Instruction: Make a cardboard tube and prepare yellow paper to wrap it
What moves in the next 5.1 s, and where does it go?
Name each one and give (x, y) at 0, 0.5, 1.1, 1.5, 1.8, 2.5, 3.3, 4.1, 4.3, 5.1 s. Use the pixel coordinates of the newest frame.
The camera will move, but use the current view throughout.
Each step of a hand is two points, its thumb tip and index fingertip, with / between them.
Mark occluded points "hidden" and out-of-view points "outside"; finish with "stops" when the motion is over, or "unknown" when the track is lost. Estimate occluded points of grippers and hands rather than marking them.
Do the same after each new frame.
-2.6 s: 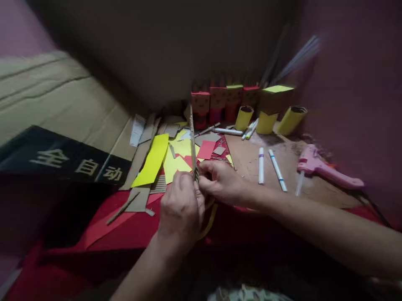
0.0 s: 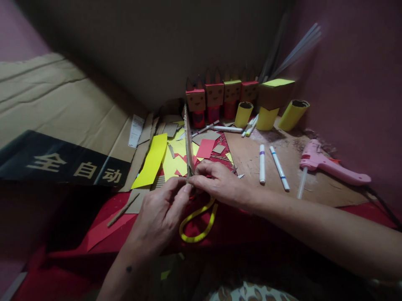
brown corrugated cardboard strip: (188, 146) (190, 146) (194, 146) (194, 146) (192, 145) (188, 149) (185, 149) (182, 150) (179, 150) (186, 150)
left hand: (192, 186)/(195, 189) (194, 178)/(193, 191) (198, 180)/(198, 194) (202, 183)/(198, 196) (202, 184)/(200, 197) (199, 183)/(198, 194) (195, 184)/(193, 194) (196, 188)/(192, 200) (197, 189)/(193, 200) (193, 191)/(185, 206)
right hand: (191, 180)/(200, 187) (202, 181)/(198, 183) (201, 183)/(205, 185) (203, 180)/(207, 185) (204, 178)/(210, 185) (205, 176)/(206, 183) (201, 179)/(206, 184) (204, 182)/(207, 184) (204, 184)/(206, 186) (201, 190)/(206, 192)

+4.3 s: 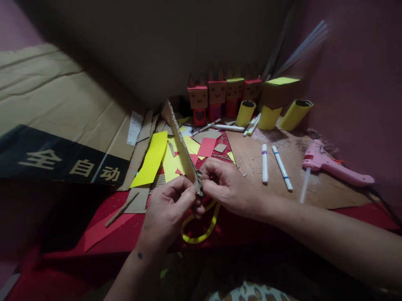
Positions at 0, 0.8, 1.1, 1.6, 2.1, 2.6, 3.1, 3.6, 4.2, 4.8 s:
brown corrugated cardboard strip: (182, 148) (188, 148) (181, 148) (179, 147) (183, 145) (184, 143) (185, 146) (186, 147) (184, 146) (190, 147)
left hand: (200, 189)/(196, 200) (196, 191)/(187, 206) (197, 192)/(192, 208) (197, 192)/(193, 206) (197, 192)/(192, 205) (191, 188)/(183, 200) (189, 188)/(184, 200) (190, 187)/(189, 197) (191, 187)/(192, 199) (192, 184)/(189, 198)
right hand: (207, 184)/(210, 185) (204, 190)/(209, 192) (206, 190)/(211, 189) (194, 182)/(203, 192) (197, 186)/(205, 190) (192, 185)/(198, 191) (194, 182)/(197, 190) (198, 184)/(195, 191) (201, 187)/(195, 203) (205, 188)/(196, 202)

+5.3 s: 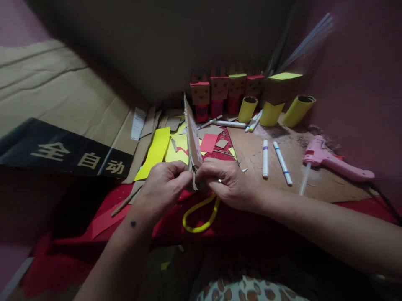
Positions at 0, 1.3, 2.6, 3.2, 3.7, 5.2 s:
brown corrugated cardboard strip: (192, 140) (183, 110) (186, 85) (167, 84) (166, 84) (171, 62)
left hand: (194, 174)/(189, 187) (192, 171)/(186, 186) (197, 164)/(196, 170) (196, 164)/(197, 168) (200, 159)/(200, 165) (198, 165)/(202, 166)
right hand: (208, 177)/(200, 187) (204, 169)/(210, 173) (201, 166)/(201, 171) (203, 165)/(204, 161) (200, 167)/(197, 151) unknown

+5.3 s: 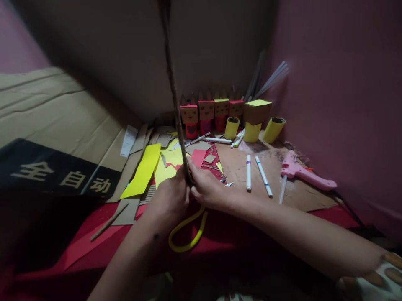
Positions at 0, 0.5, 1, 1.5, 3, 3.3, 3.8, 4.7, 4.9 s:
brown corrugated cardboard strip: (175, 99) (161, 107) (177, 106) (182, 116) (179, 110) (177, 115) (187, 114) (170, 128) (158, 136)
left hand: (186, 183)/(192, 180) (187, 183)/(189, 188) (188, 180)/(192, 173) (188, 172)/(188, 159) (187, 182)/(191, 181) (184, 179)/(187, 181) (188, 181)/(196, 181) (183, 193)/(181, 175) (175, 197)/(179, 179)
right hand: (191, 186)/(180, 158) (192, 183)/(179, 171) (191, 182)/(177, 157) (182, 186)/(177, 159) (187, 190)/(178, 158) (191, 186)/(176, 164) (193, 186)/(181, 155) (184, 192)/(174, 181) (182, 194)/(176, 186)

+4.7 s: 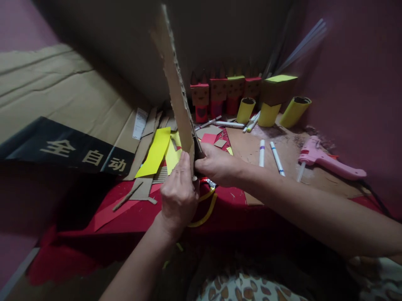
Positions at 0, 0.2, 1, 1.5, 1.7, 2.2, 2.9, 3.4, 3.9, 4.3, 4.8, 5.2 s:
brown corrugated cardboard strip: (180, 105) (167, 113) (182, 133) (181, 136) (185, 133) (183, 138) (184, 141) (185, 140) (188, 138) (191, 137) (193, 128) (191, 125)
left hand: (194, 173)/(191, 155) (186, 176)/(189, 160) (180, 174)/(190, 158) (178, 177)/(188, 164) (180, 177)/(185, 166) (173, 176)/(181, 165) (186, 161)/(189, 161) (189, 167)/(194, 161) (183, 162)/(188, 160) (192, 163)/(194, 152) (196, 156)/(199, 153) (195, 159)/(199, 150)
right hand: (194, 172)/(185, 160) (193, 173)/(187, 165) (193, 173)/(187, 162) (194, 175)/(182, 163) (194, 172)/(183, 157) (197, 170)/(184, 153) (204, 170)/(193, 155) (201, 166)/(198, 157) unknown

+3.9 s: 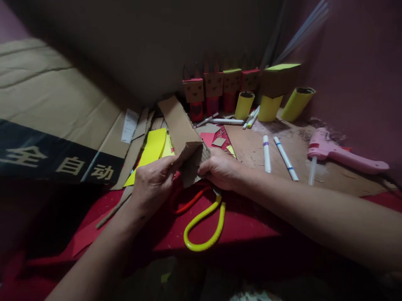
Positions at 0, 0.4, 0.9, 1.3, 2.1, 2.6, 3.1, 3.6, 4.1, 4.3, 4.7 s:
brown corrugated cardboard strip: (183, 136) (186, 135) (187, 125) (185, 121) (184, 128) (185, 109) (185, 111) (187, 112) (190, 107) (191, 108) (192, 105)
left hand: (179, 165)/(184, 163) (189, 165)/(190, 153) (193, 157)/(196, 153) (193, 160)/(197, 150) (187, 157)/(187, 165) (188, 153)/(187, 161) (187, 153)/(185, 161) (189, 148)/(189, 158) (192, 151)/(194, 162) (193, 152)/(197, 162) (196, 152)/(197, 162)

